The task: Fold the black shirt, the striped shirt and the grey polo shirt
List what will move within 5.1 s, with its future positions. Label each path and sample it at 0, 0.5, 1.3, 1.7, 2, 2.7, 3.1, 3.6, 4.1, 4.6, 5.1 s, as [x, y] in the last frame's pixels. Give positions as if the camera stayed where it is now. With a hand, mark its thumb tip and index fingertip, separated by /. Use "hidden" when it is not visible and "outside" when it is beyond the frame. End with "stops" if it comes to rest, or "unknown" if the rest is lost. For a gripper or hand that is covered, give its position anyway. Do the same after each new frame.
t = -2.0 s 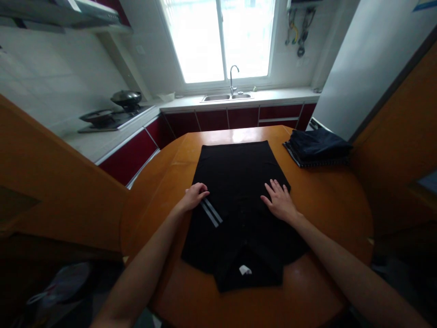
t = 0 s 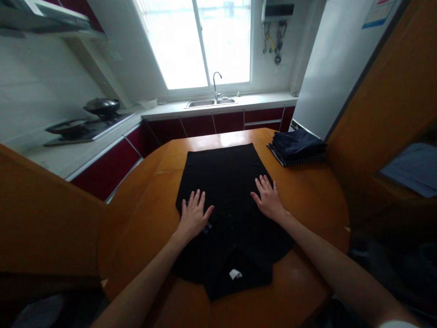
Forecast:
left hand: [212, 207]/[205, 194] [213, 211]/[210, 197] [203, 279]/[208, 246] [210, 303]/[220, 269] [211, 301]/[224, 276] [211, 276]/[219, 265] [214, 262]/[217, 255] [216, 263]/[222, 254] [213, 244]/[213, 231] [244, 271]/[241, 236] [240, 277]/[241, 244]
right hand: [252, 192]/[255, 179] [246, 205]/[246, 191] [257, 241]/[247, 225] [270, 291]/[251, 257] [271, 290]/[254, 263] [270, 262]/[259, 257] [261, 243]/[251, 225] [259, 246]/[253, 243] [257, 231]/[256, 223] [252, 242]/[244, 228] [242, 276]/[240, 242]

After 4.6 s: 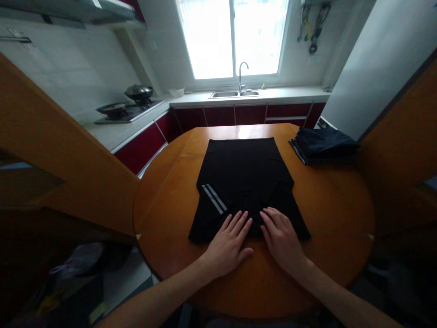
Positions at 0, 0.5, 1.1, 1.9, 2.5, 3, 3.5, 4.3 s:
left hand: [254, 250]/[254, 220] [250, 255]/[254, 226] [253, 251]/[256, 224] [232, 246]/[231, 221] [247, 266]/[253, 236] [249, 238]/[253, 217] [249, 243]/[249, 218] [219, 245]/[224, 222]
right hand: [265, 226]/[258, 213] [251, 255]/[253, 225] [258, 242]/[254, 217] [269, 241]/[281, 214] [260, 261]/[252, 233] [259, 247]/[252, 230] [254, 241]/[253, 218] [275, 239]/[277, 214]

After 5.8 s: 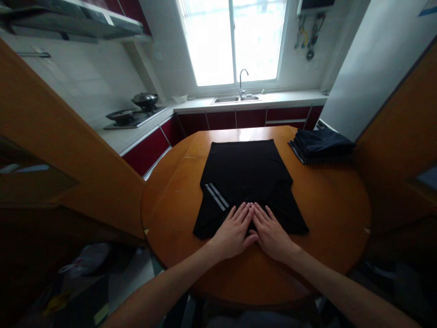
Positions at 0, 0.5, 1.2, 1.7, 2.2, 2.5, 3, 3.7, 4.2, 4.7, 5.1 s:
black polo shirt: [247, 186] [247, 186] [246, 185] [245, 178] [244, 172] [243, 168] stops
left hand: [259, 238]/[257, 208] [245, 235]/[246, 212] [221, 226]/[236, 218] [228, 208]/[231, 210] [228, 187]/[226, 190] [228, 175]/[227, 178] [229, 165]/[227, 167] [228, 163]/[226, 164] [216, 164]/[212, 167] [216, 161]/[212, 163] [214, 162]/[213, 162]
right hand: [253, 229]/[247, 209] [258, 230]/[252, 211] [274, 224]/[258, 218] [268, 206]/[263, 208] [261, 186]/[261, 188] [257, 175]/[257, 176] [254, 166]/[254, 167] [255, 163]/[255, 162] [271, 163]/[274, 164] [275, 158]/[274, 158] [274, 160]/[274, 160]

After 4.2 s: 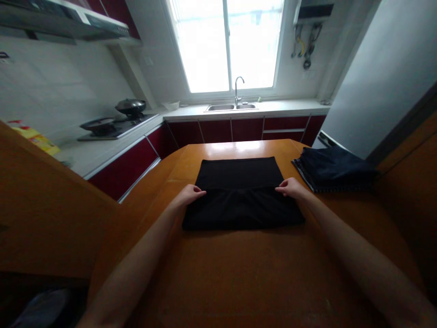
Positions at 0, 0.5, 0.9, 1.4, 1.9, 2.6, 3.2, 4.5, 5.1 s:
black polo shirt: [241, 194] [242, 193] [243, 193] [242, 192] [242, 192] [242, 196] [245, 266] [247, 269] [247, 269]
left hand: [208, 193]/[203, 196] [207, 188]/[203, 190] [205, 189]/[204, 187] [242, 208]/[245, 195] [207, 217]/[204, 202] [190, 229]/[205, 219] outside [203, 244]/[203, 227] [229, 277]/[223, 245]
right hand: [275, 189]/[279, 191] [279, 183]/[279, 183] [279, 185]/[279, 184] [242, 204]/[237, 192] [275, 203]/[279, 192] [294, 224]/[278, 214] [332, 327]/[310, 299] [290, 233]/[288, 221] [272, 262]/[269, 235]

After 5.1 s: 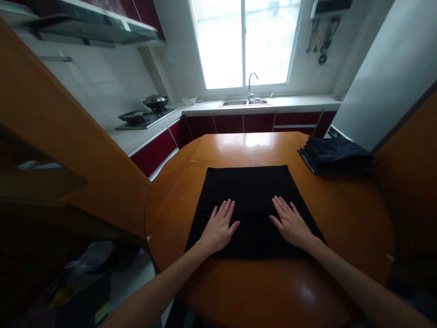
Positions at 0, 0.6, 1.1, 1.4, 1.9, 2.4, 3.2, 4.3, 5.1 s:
left hand: [239, 222]/[234, 203] [232, 248]/[234, 224] [190, 260]/[189, 235] [193, 258]/[193, 249] [195, 254]/[190, 249] [204, 212]/[201, 207] [212, 198]/[210, 202] [240, 219]/[238, 199] [209, 257]/[216, 230]
right hand: [271, 216]/[270, 200] [280, 236]/[273, 215] [309, 254]/[302, 228] [334, 245]/[329, 241] [343, 241]/[335, 238] [307, 206]/[303, 203] [291, 195]/[290, 198] [281, 211]/[282, 196] [295, 251]/[285, 228]

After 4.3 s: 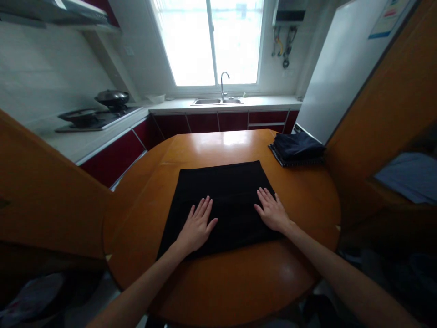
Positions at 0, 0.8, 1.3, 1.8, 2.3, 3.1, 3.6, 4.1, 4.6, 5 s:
black polo shirt: [225, 206] [225, 206] [226, 209] [228, 215] [224, 211] [225, 203] stops
left hand: [216, 219]/[213, 200] [185, 265]/[191, 235] [164, 261]/[182, 245] [161, 271]/[180, 259] [157, 226]/[161, 222] [182, 190]/[181, 190] [180, 187]/[179, 188] [226, 200]/[226, 188] [192, 205]/[187, 192] [230, 214]/[231, 199]
right hand: [255, 205]/[256, 191] [269, 240]/[259, 220] [293, 231]/[274, 223] [294, 238]/[280, 232] [290, 199]/[287, 198] [256, 176]/[257, 175] [256, 171]/[258, 172] [226, 199]/[224, 188] [257, 189]/[259, 177] [230, 213]/[225, 199]

